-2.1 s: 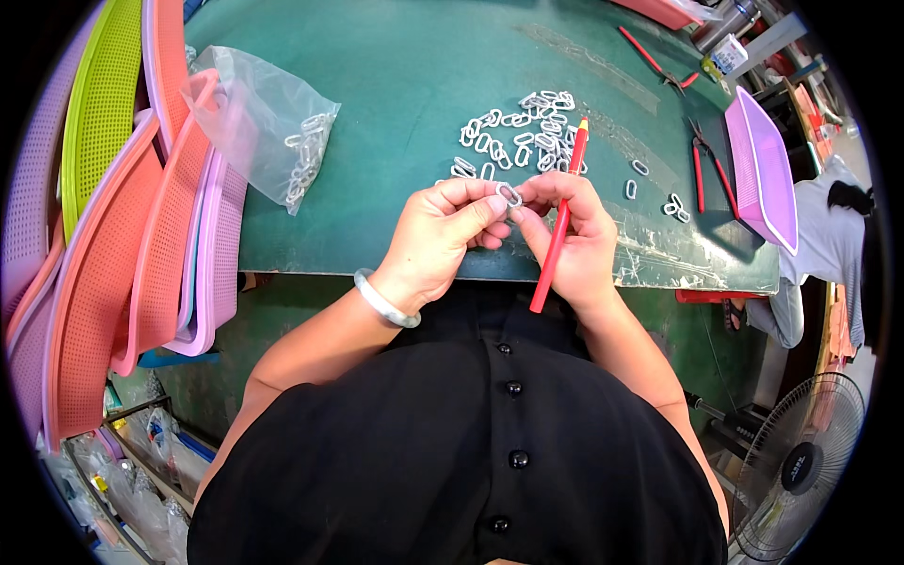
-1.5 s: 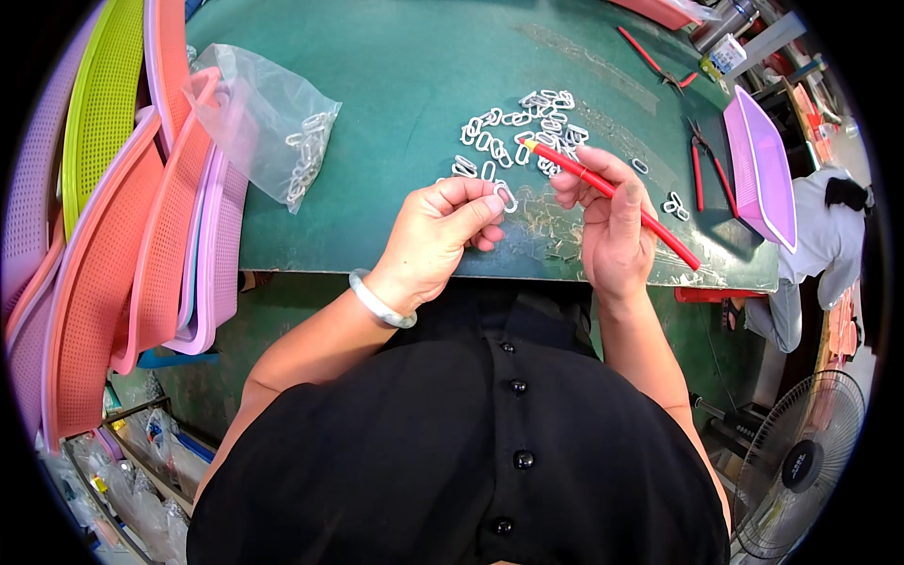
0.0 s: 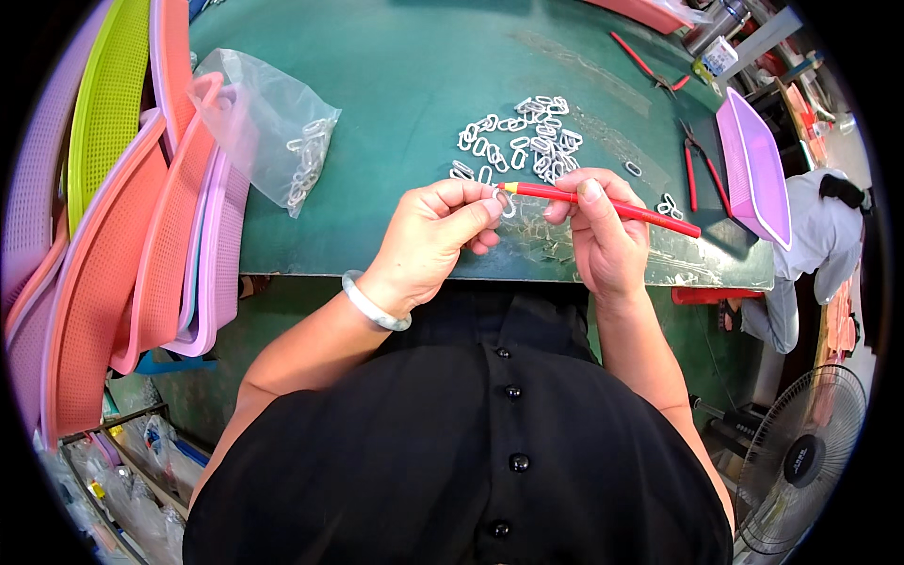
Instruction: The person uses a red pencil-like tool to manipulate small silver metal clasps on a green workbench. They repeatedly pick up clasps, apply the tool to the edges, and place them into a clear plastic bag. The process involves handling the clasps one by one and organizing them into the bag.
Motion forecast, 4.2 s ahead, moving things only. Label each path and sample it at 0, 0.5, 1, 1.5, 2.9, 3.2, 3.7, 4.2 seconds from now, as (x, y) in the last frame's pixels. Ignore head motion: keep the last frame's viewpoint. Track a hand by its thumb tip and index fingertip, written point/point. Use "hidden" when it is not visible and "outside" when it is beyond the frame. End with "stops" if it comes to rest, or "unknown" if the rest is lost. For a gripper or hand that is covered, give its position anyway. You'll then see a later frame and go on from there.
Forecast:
red pencil-like tool: (600, 202) (643, 180) (624, 216) (587, 246) (572, 241) (592, 250) (638, 191) (603, 182)
silver oval metal clasp: hidden (505, 172) (500, 143) (526, 77) (533, 10) (557, 41) (561, 114) (545, 149)
right hand: (591, 185)/(564, 182) (640, 160)/(613, 153) (603, 190)/(596, 171) (568, 242)/(586, 204) (561, 244)/(572, 208) (573, 244)/(583, 204) (588, 178)/(617, 139) (547, 173)/(576, 127)

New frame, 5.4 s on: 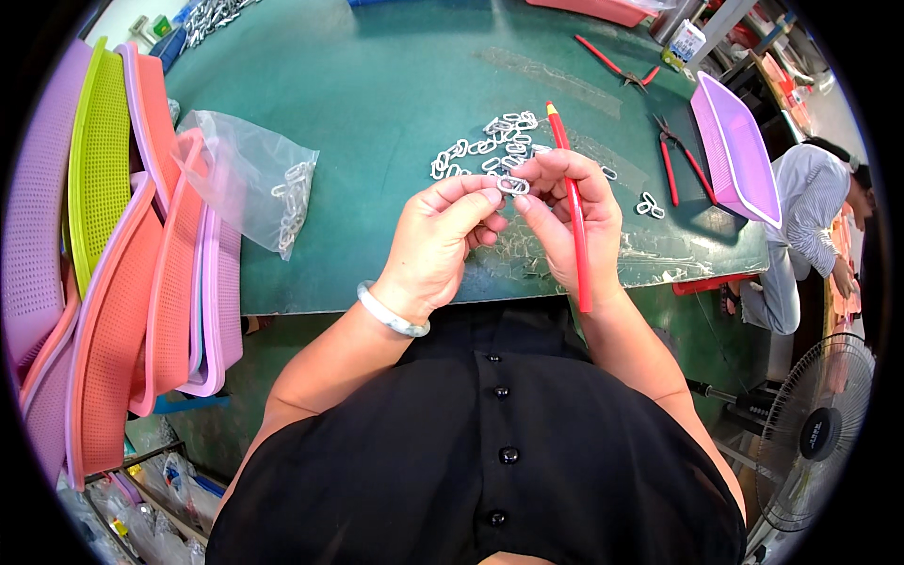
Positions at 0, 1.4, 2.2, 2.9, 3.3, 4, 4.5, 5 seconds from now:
red pencil-like tool: (575, 205) (566, 218) (583, 217) (568, 227) stops
silver oval metal clasp: (513, 185) (507, 198) (476, 208) (463, 226) (469, 227) stops
left hand: (489, 192)/(499, 187) (484, 201)/(494, 197) (463, 212)/(473, 212) (458, 225)/(466, 230) (463, 227)/(471, 232) stops
right hand: (521, 202)/(540, 156) (517, 214)/(529, 171) (556, 193)/(537, 167) (540, 230)/(536, 214) stops

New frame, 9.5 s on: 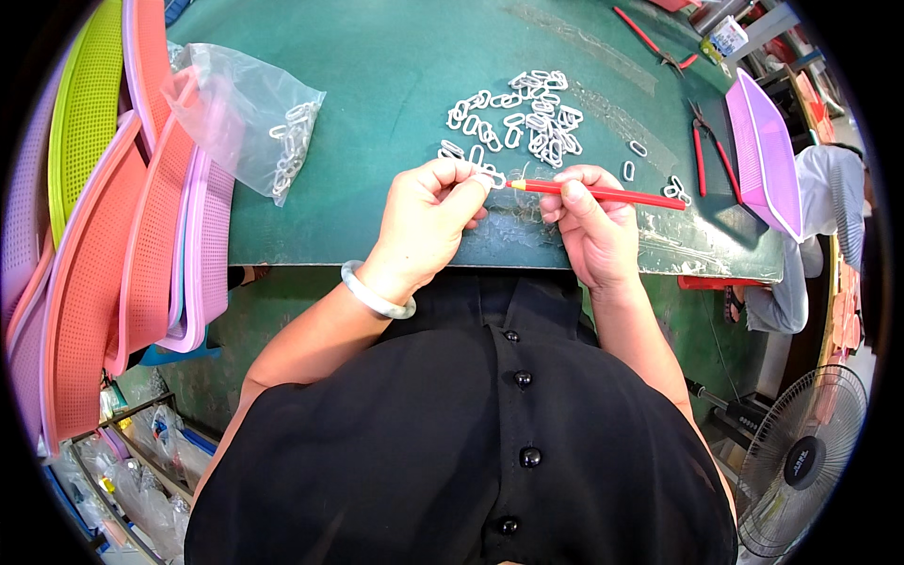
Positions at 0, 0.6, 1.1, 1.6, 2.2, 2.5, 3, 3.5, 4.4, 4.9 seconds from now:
red pencil-like tool: (597, 192) (596, 195) (611, 191) (573, 187) (571, 188) (572, 189) (576, 191) (576, 191) (599, 191) (592, 183)
right hand: (571, 186)/(564, 180) (567, 185)/(560, 182) (590, 181)/(577, 164) (511, 186)/(520, 130) (508, 186)/(519, 133) (511, 186)/(522, 135) (513, 187)/(523, 137) (514, 189)/(525, 139) (561, 164)/(551, 133) (564, 174)/(549, 162)

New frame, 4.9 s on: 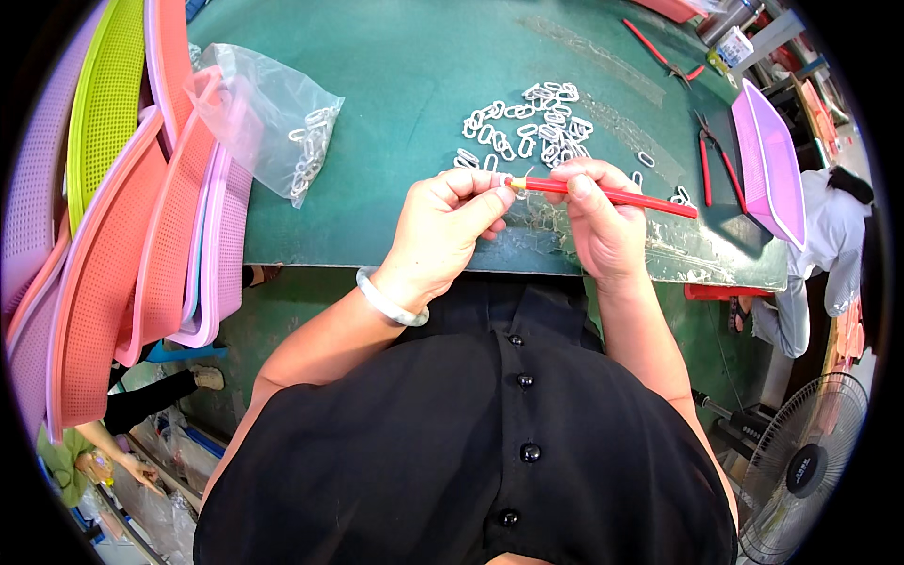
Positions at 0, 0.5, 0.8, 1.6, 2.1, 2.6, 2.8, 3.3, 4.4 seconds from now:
red pencil-like tool: (602, 192) (601, 192) (602, 193) (605, 193) (611, 188) (606, 191) (625, 183) (595, 204) (631, 208)
silver oval metal clasp: (513, 188) (516, 190) (515, 191) (515, 192) (514, 191) (517, 193) (514, 187) (514, 184) (565, 184)
right hand: (575, 183)/(561, 172) (570, 180)/(557, 175) (568, 181)/(556, 177) (567, 181)/(557, 179) (583, 174)/(569, 170) (576, 177)/(562, 171) (605, 166)/(583, 149) (538, 206)/(543, 160) (580, 189)/(584, 157)

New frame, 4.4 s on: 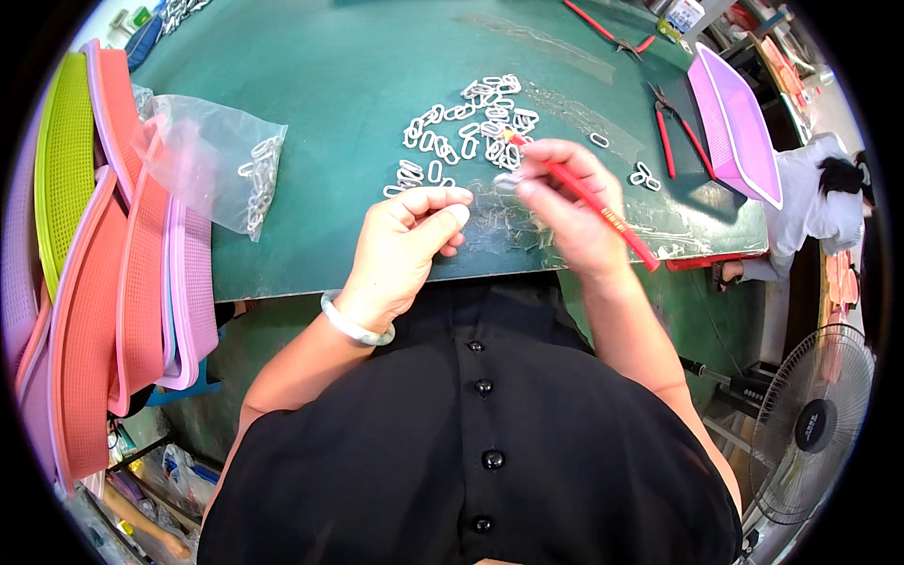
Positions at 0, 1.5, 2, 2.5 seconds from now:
red pencil-like tool: (586, 195) (533, 177) (535, 203) (512, 230)
silver oval metal clasp: (507, 182) hidden (587, 181) (587, 181)
silver oval metal clasp: hidden (514, 151) (451, 177) (460, 199)
left hand: (460, 208)/(468, 200) (476, 172)/(490, 174) (437, 186)/(450, 196) (445, 206)/(455, 215)
right hand: (529, 183)/(530, 149) (524, 142)/(528, 111) (493, 171)/(496, 143) (480, 211)/(491, 175)

